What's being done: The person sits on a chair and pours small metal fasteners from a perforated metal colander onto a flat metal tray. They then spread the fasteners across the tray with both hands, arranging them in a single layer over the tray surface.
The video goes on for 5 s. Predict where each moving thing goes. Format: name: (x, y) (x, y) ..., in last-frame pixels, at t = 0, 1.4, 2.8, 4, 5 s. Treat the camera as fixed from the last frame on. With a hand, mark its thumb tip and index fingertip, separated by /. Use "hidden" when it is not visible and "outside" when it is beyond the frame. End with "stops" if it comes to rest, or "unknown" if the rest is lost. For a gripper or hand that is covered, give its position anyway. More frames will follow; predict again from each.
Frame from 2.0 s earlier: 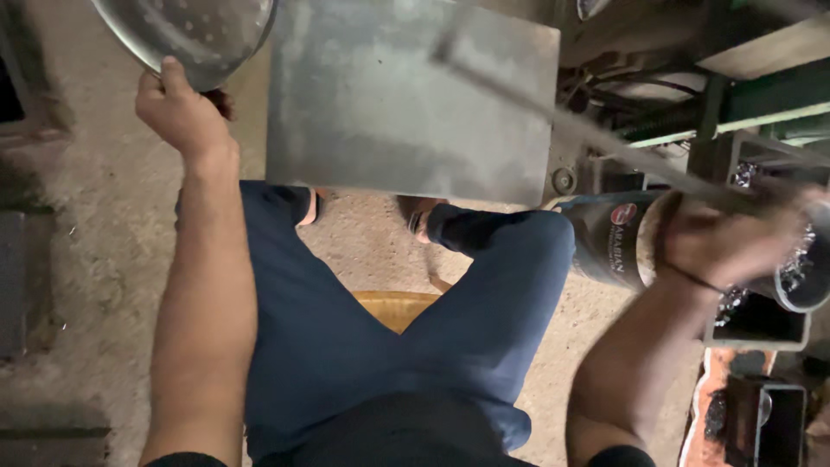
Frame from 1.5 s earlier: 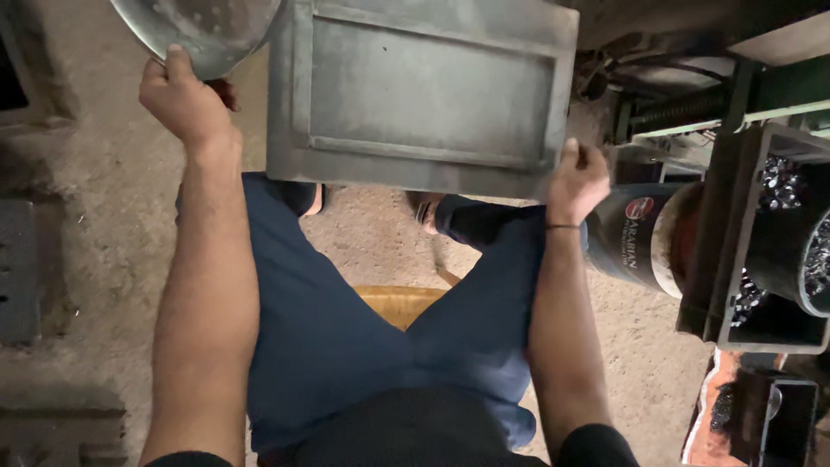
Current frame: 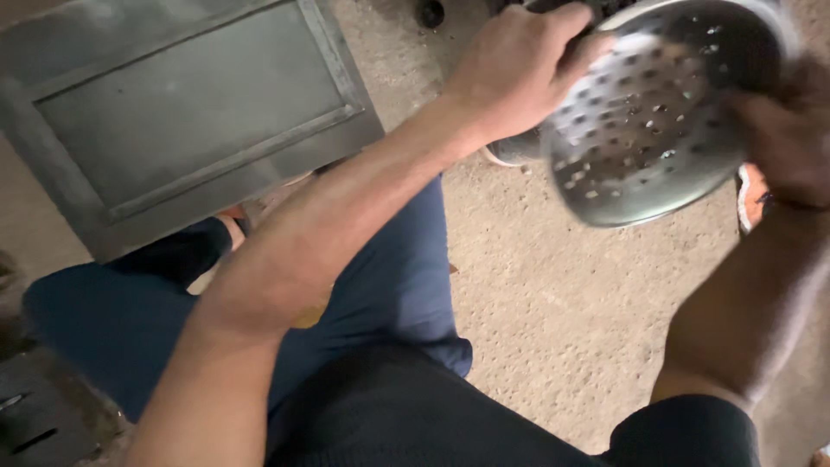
perforated metal colander: (664, 110) (745, 71) (787, 40) outside (167, 20)
pile of small metal fasteners: hidden (680, 60) (748, 23) (731, 15) (189, 29)
left hand: (606, 44)/(587, 50) (657, 105)/(650, 44) (176, 159)/(168, 142) (169, 190)/(99, 170) (182, 181)/(87, 153)
right hand: (711, 94)/(726, 56) (785, 77)/(795, 62) (760, 102)/(745, 84) (738, 72)/(734, 43) (251, 86)/(263, 6)

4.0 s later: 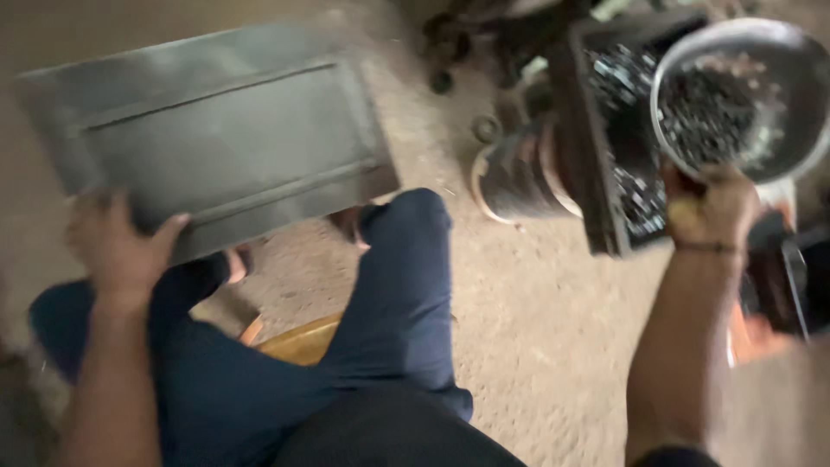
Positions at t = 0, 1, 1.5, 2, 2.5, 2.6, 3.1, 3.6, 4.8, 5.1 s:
perforated metal colander: (742, 101) (218, 70) (234, 73) (310, 60) (368, 39) (413, 40) outside (742, 117) (744, 125) (752, 126)
pile of small metal fasteners: (705, 114) (234, 79) (221, 119) (247, 126) (234, 129) (239, 127) (236, 137) stops
left hand: (186, 217)/(124, 192) (202, 210)/(117, 176) (234, 203)/(127, 153) (238, 167)/(153, 118) (316, 217)/(278, 154) (318, 214)/(281, 151) (458, 190)/(465, 157) (641, 202)/(653, 142) (593, 213)/(616, 144) (467, 195)/(455, 129)
right hand: (714, 161)/(709, 136) (282, 132)/(305, 67) (302, 134)/(307, 65) (363, 116)/(370, 56) (393, 113)/(430, 57) (411, 113)/(456, 71) outside (773, 155)/outside (726, 177)/(796, 148) (728, 178)/(795, 148)

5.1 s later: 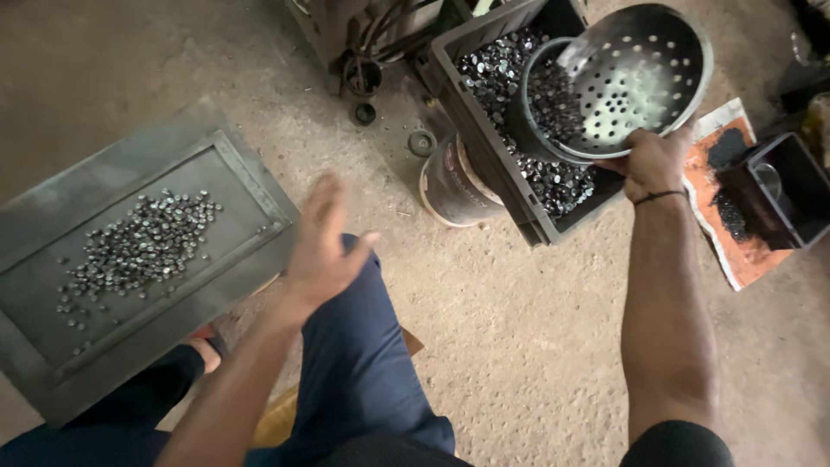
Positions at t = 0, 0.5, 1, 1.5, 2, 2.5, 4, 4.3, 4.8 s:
perforated metal colander: (633, 80) (671, 93) (634, 77) (637, 70) (643, 68) (647, 68) (201, 144) (227, 129) (292, 122)
pile of small metal fasteners: (140, 246) (140, 246) (140, 246) (140, 246) (140, 246) (140, 246) (123, 247) (133, 241) (142, 239)
left hand: (373, 235)/(340, 178) (184, 294)/(147, 270) (149, 319)/(117, 305) (110, 344)/(65, 332) (79, 359)/(45, 352) (77, 353)/(34, 345) (229, 243)/(161, 198) (239, 230)/(176, 186) (245, 229)/(178, 179)
right hand: (629, 135)/(679, 89) (661, 153)/(687, 124) (637, 130)/(622, 117) (629, 124)/(624, 115) (635, 124)/(632, 109) (667, 107)/(646, 86) (270, 189)/(257, 118) (294, 180)/(293, 113) (321, 188)/(353, 127)

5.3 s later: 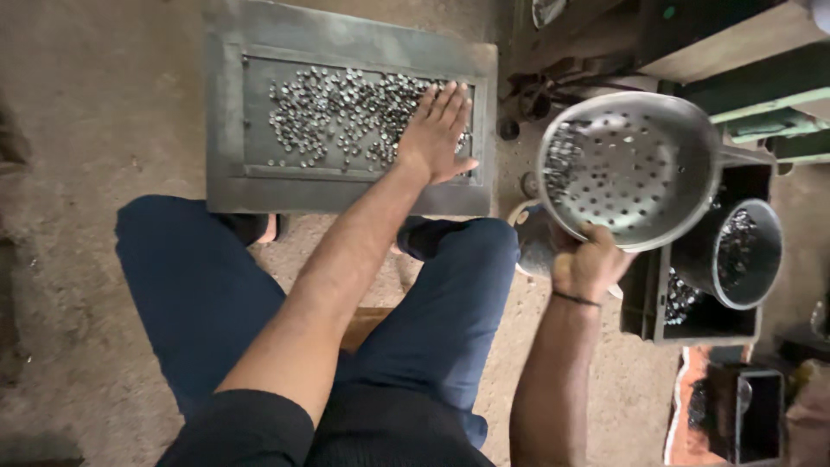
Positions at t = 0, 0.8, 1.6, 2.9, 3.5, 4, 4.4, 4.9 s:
perforated metal colander: (629, 171) (753, 265) hidden hidden hidden hidden hidden hidden
left hand: (476, 165)/(469, 99) (356, 139)/(336, 71) (230, 101)/(227, 112) (241, 55)/(229, 53) (254, 96)/(241, 86) (264, 99)/(256, 92) (276, 99)/(268, 94) (294, 94)/(285, 91)
right hand: (587, 228)/(638, 204) (759, 295)/(753, 275) unknown

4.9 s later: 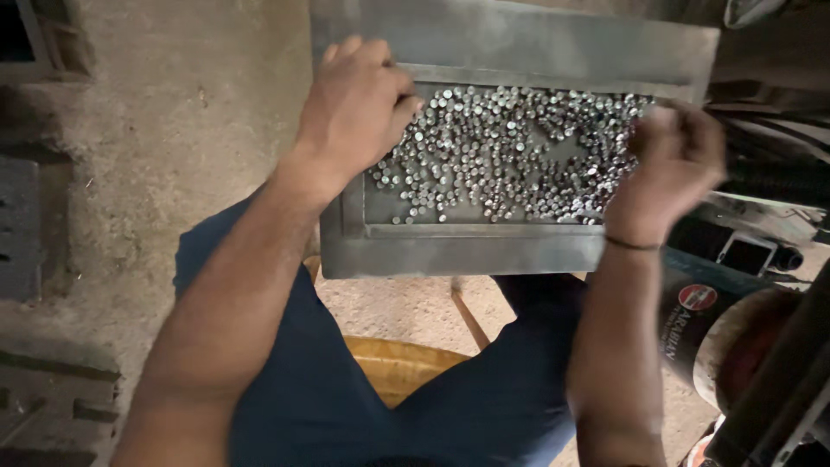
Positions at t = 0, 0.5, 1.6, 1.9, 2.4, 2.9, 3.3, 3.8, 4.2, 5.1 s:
left hand: (417, 105)/(407, 97) (427, 100)/(415, 92) (424, 98)/(410, 93) (437, 95)/(434, 88) (430, 100)/(422, 94) (430, 87)/(418, 82) (451, 99)/(439, 93) (452, 98)/(442, 93) (450, 100)/(450, 97) (429, 63)/(417, 57)
right hand: (657, 126)/(666, 116) (473, 141)/(476, 129) (502, 105)/(506, 107) (485, 131)/(487, 125) (486, 142)/(496, 141) (661, 105)/(619, 139) (498, 103)/(503, 106) (491, 98)/(497, 98) (481, 108)/(483, 99) (477, 110)/(485, 109)

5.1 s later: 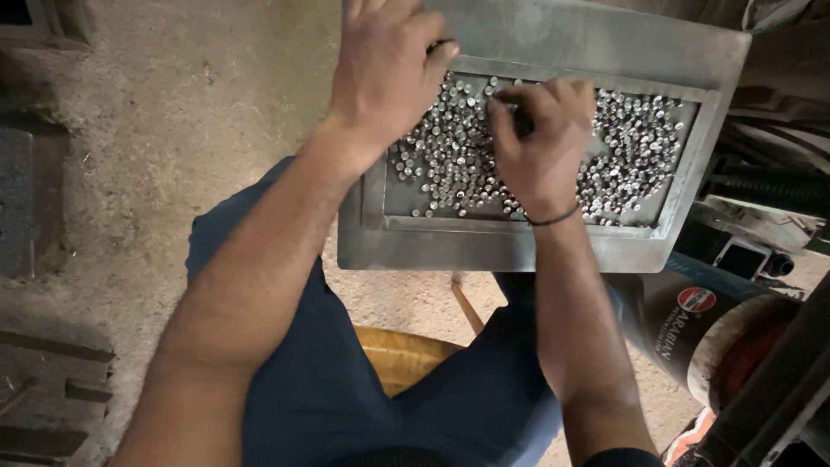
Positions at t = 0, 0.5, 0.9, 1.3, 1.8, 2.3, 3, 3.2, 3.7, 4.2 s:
left hand: (455, 53)/(443, 46) (456, 78)/(448, 69) (450, 80)/(436, 72) (438, 73)/(432, 64) (444, 81)/(432, 72) (450, 111)/(443, 99) (450, 89)/(440, 82) (446, 86)/(438, 79) (459, 106)/(445, 95) (455, 125)/(443, 111)
right hand: (500, 104)/(508, 103) (498, 99)/(507, 102) (495, 98)/(503, 103) (483, 98)/(488, 98) (496, 89)/(500, 93) (494, 100)/(503, 100) (499, 121)/(501, 119) (509, 107)/(510, 104) (499, 115)/(502, 113) (489, 116)/(498, 118)

